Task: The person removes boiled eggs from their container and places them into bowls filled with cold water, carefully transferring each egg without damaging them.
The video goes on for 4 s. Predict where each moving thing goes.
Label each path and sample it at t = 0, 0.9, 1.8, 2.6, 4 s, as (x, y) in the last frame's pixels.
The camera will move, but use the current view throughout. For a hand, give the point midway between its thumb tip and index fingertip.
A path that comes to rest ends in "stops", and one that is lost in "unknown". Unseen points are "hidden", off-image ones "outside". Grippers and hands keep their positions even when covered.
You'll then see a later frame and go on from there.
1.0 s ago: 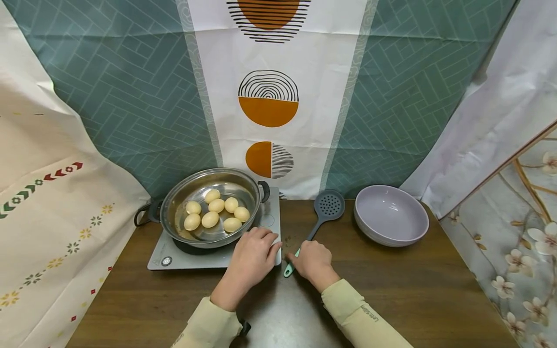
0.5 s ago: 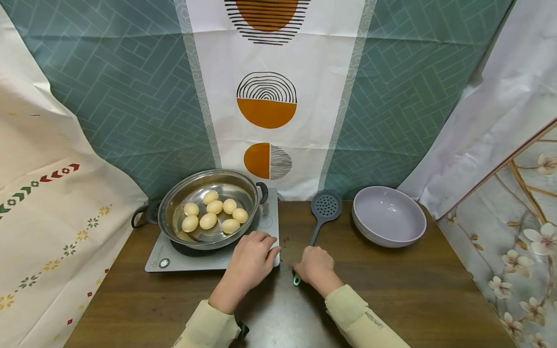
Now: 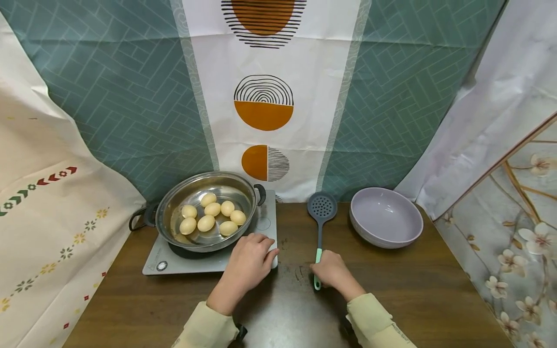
gray slotted spoon with mint handle: (320, 224) (324, 224) (317, 189) (279, 171) (253, 184)
left hand: (273, 247) (269, 243) (206, 206) (146, 212) (147, 214)
right hand: (314, 270) (345, 265) (354, 231) (324, 206) (294, 201)

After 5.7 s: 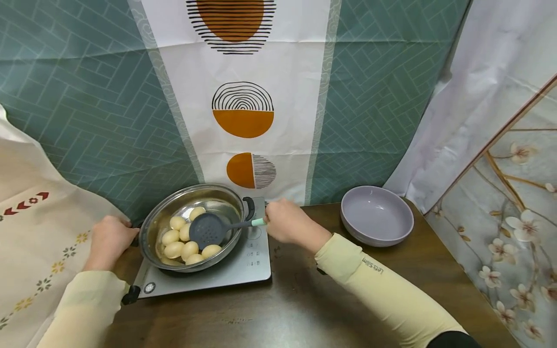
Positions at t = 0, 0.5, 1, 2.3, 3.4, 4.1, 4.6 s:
gray slotted spoon with mint handle: (230, 226) (222, 231) (224, 237) (226, 230) (249, 206) (281, 195) (307, 191)
pale boiled egg: (211, 251) (208, 253) (205, 254) (205, 239) (226, 211) (259, 196) (284, 190)
right hand: (266, 225) (255, 229) (262, 228) (269, 225) (292, 212) (322, 206) (351, 206)

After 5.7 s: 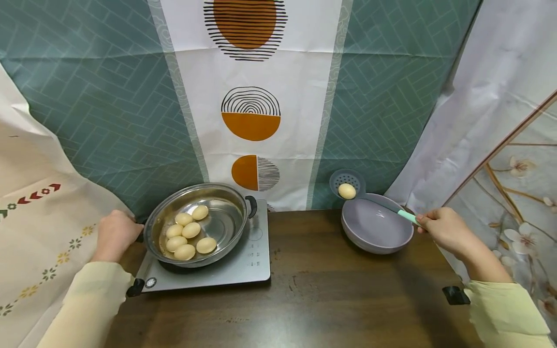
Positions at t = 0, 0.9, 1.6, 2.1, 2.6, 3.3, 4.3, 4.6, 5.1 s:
gray slotted spoon with mint handle: (367, 196) (391, 218) (388, 223) (389, 221) (390, 219) (390, 217) (378, 205) (365, 202) (329, 193)
pale boiled egg: (346, 191) (371, 211) (365, 219) (366, 219) (365, 220) (353, 224) stops
right hand: (414, 222) (439, 247) (434, 253) (435, 251) (435, 248) (435, 246) (419, 234) (407, 229) (373, 219)

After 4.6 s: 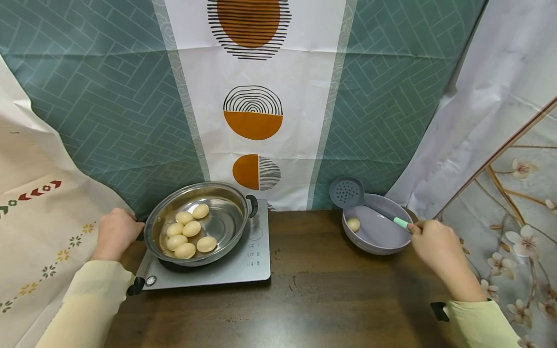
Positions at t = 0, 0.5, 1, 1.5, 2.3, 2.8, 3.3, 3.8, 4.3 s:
gray slotted spoon with mint handle: (366, 203) (331, 194) (289, 189) (254, 197) (234, 215) (230, 221) (230, 231) (227, 236) (226, 236)
pale boiled egg: (206, 244) (206, 244) (206, 244) (206, 244) (206, 244) (206, 244) (204, 251) (193, 254) (187, 251)
right hand: (408, 230) (375, 219) (328, 209) (292, 216) (270, 224) (266, 229) (264, 234) (262, 239) (264, 240)

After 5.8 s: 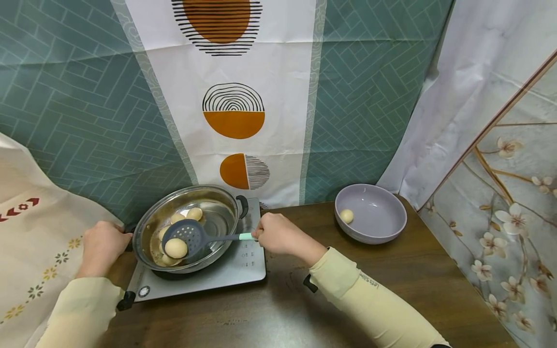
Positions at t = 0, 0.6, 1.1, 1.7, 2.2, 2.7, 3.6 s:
gray slotted spoon with mint handle: (210, 239) (222, 225) (232, 218) (260, 205) (282, 199) (305, 195) (356, 196)
pale boiled egg: (176, 248) (187, 230) (197, 222) (227, 203) (252, 197) (277, 190) (328, 188)
right hand: (254, 240) (265, 231) (276, 225) (304, 216) (328, 214) (354, 214) (404, 219)

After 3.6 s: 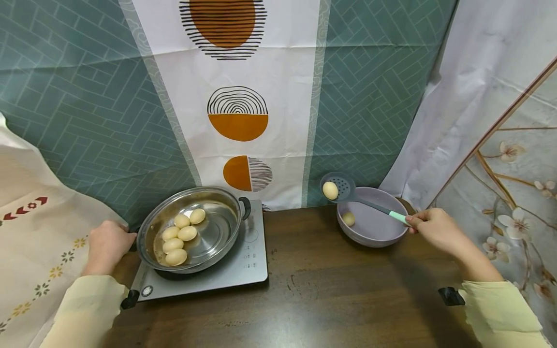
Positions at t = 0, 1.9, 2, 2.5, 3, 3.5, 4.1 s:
gray slotted spoon with mint handle: (358, 199) hidden (392, 214) (395, 211) (399, 206) stops
pale boiled egg: (330, 190) hidden (364, 207) (367, 208) (370, 206) (368, 208) (362, 224)

